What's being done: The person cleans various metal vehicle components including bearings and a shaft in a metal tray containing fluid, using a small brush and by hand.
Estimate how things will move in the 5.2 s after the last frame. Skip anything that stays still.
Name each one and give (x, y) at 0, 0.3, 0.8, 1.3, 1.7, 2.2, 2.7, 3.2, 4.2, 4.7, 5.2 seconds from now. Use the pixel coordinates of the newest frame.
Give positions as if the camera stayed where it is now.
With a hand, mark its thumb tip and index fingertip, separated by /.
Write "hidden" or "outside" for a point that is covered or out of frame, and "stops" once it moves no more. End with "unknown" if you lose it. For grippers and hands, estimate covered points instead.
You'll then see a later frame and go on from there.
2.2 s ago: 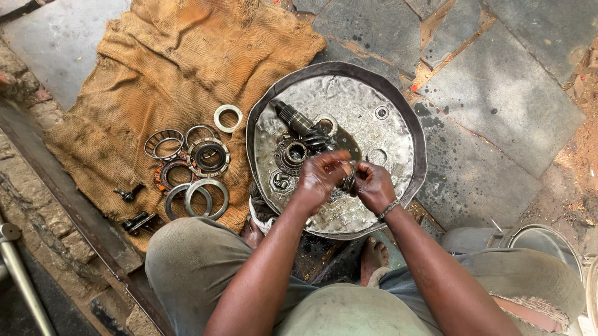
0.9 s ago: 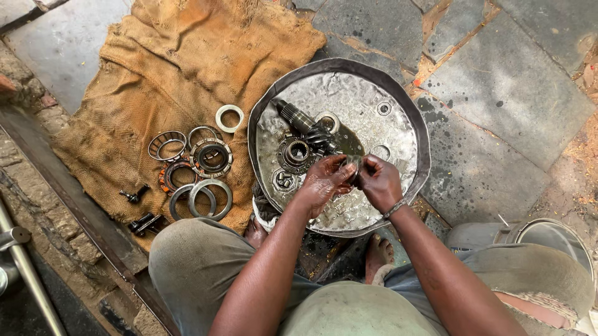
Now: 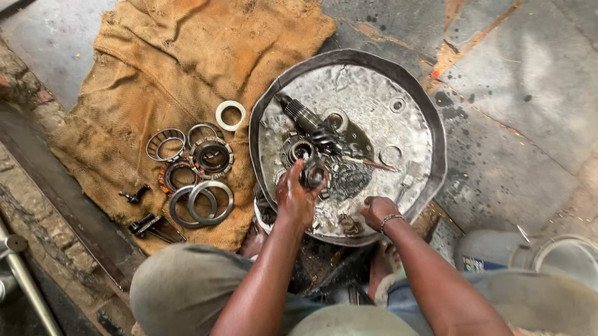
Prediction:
steel bearing inner race: (313, 174) (305, 193) (326, 186) (341, 188) (329, 183) (306, 173) (302, 177) (290, 171) (312, 170) (301, 174) (298, 177)
white toothbrush: (377, 165) (350, 173) (336, 199) (382, 197) (385, 231) (322, 228) (309, 219) (301, 215) (317, 179) (301, 216) (297, 216)
left hand: (295, 161)/(302, 162) (289, 178)/(303, 182) (309, 171)/(321, 177) (330, 171)/(337, 174) (316, 162)/(329, 160) (283, 162)/(302, 157) (284, 159)/(303, 163) (266, 152)/(293, 155) (292, 162)/(302, 156) (283, 153)/(301, 163) (284, 157)/(301, 166)
right hand: (360, 209)/(366, 203) (358, 190)/(357, 170) (341, 208)/(341, 200) (378, 187)/(376, 171) (379, 222)/(380, 191) (337, 247)/(326, 212) (334, 243)/(316, 205) (328, 239)/(308, 207) (340, 213)/(329, 189) (328, 238)/(307, 208) (326, 238)/(309, 206)

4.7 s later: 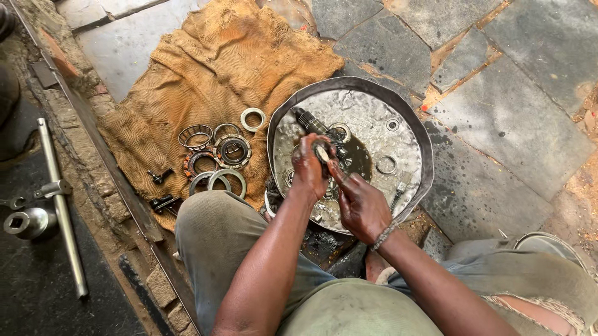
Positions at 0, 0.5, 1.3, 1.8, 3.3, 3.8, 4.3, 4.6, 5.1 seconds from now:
white toothbrush: (328, 161) (324, 164) (330, 168) (333, 176) (339, 176) (344, 175) (340, 178) (330, 173) (329, 173)
left hand: (312, 134)/(325, 144) (313, 136)/(325, 143) (303, 131)/(326, 140) (311, 141)/(331, 151) (302, 136)/(312, 140) (307, 138)/(320, 143) (306, 140)/(319, 145) (304, 140)/(315, 144) (306, 141)/(320, 146)
right hand: (343, 190)/(330, 163) (341, 192)/(331, 166) (346, 194)/(334, 166) (351, 205)/(336, 175) (357, 204)/(341, 174) (363, 203)/(347, 173) (359, 205)/(342, 178) (353, 201)/(331, 172) (354, 198)/(333, 176)

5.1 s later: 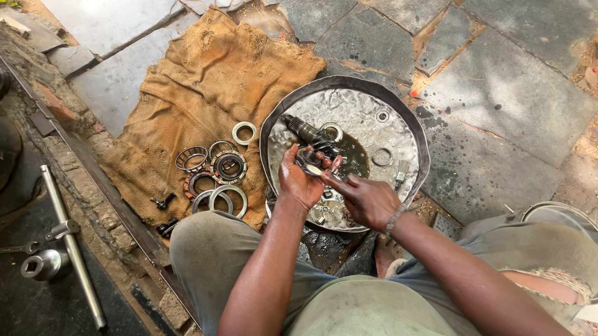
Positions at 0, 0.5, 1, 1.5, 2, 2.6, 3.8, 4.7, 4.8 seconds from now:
white toothbrush: (322, 175) (331, 178) (347, 179) (337, 178) (319, 176) (325, 183) (315, 171) (320, 180) (335, 183)
right hand: (351, 197)/(327, 177) (361, 207)/(338, 182) (367, 204)/(347, 177) (361, 202)/(341, 180) (350, 200)/(327, 178) (356, 215)/(330, 186) (341, 201)/(321, 177) (346, 201)/(323, 181) (360, 204)/(336, 182)

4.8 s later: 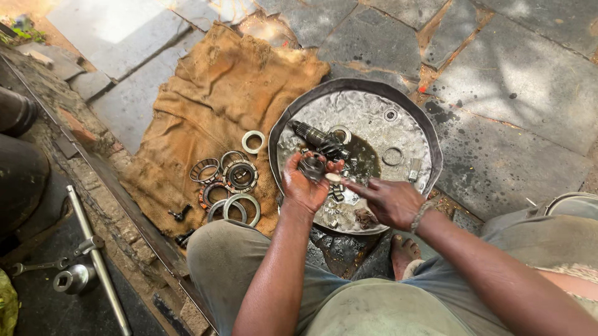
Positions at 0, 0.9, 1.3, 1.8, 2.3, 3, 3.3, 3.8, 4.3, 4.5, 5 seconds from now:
white toothbrush: (341, 181) (370, 198) (364, 195) (351, 190) (321, 162) (322, 155) (325, 170) (327, 167) (327, 161) (329, 159) (329, 176)
left hand: (299, 154)/(309, 156) (294, 165)/(305, 165) (293, 161)/(307, 160) (292, 158)/(308, 159) (306, 148)/(317, 151) (304, 150)/(321, 150) (303, 143)/(316, 147) (308, 150)/(318, 151) (320, 148)/(326, 148) (307, 156)/(327, 153) (309, 153)/(322, 155)
right hand: (369, 201)/(342, 180) (388, 209)/(379, 207) (376, 206)/(366, 195) (357, 201)/(352, 187) (344, 185)/(325, 163) (342, 183)/(324, 158) (344, 199)/(330, 166) (344, 199)/(331, 165) (342, 195)/(333, 168) (342, 184)/(332, 158) (347, 199)/(329, 172)

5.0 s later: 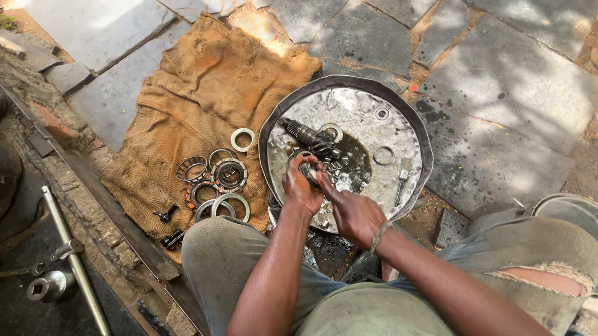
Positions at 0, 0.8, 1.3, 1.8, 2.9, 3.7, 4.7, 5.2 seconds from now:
steel bearing inner race: (309, 173) (307, 168) (306, 169) (307, 161) (307, 163) (302, 168) (303, 172) (303, 162)
white toothbrush: (318, 178) (310, 171) (305, 163) (306, 170) (307, 161) (320, 183) (311, 181) (304, 176)
left hand: (298, 155)/(311, 157) (296, 160)/(311, 160) (296, 156)/(309, 160) (291, 152)/(309, 159) (291, 150)/(313, 157) (286, 153)/(303, 153) (295, 156)/(301, 162) (280, 156)/(293, 158)
right hand: (337, 201)/(318, 174) (334, 200)/(313, 171) (330, 188)/(311, 159) (335, 199)/(313, 175) (330, 192)/(311, 161) (346, 203)/(322, 181) (335, 204)/(314, 181) (336, 199)/(313, 178)

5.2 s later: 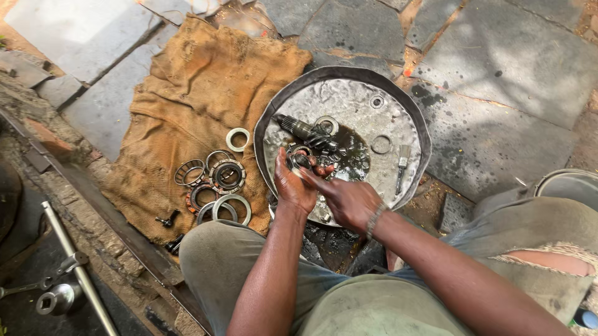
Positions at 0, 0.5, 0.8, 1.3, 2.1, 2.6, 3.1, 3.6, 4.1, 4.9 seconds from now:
steel bearing inner race: (300, 161) (303, 166) (306, 166) (302, 171) (305, 172) (304, 171) (310, 171) (304, 171) stops
white toothbrush: (302, 175) (304, 170) (308, 172) (308, 180) (328, 183) (340, 173) (330, 170) (315, 162) (312, 158) (319, 168)
left hand: (277, 157)/(290, 158) (288, 152)/(302, 156) (288, 158)/(297, 155) (291, 157)/(299, 157) (286, 156)/(299, 159) (290, 154)/(305, 155) (298, 152)/(318, 148) (290, 155)/(306, 144) (294, 155)/(309, 146) (287, 151)/(306, 149)
right hand: (335, 197)/(311, 177) (328, 192)/(307, 167) (333, 197)/(310, 172) (337, 199)/(310, 180) (354, 202)/(328, 181) (378, 193)/(343, 174) (350, 192)/(334, 168) (329, 185)/(320, 156) (331, 182)/(317, 157) (332, 192)/(323, 166)

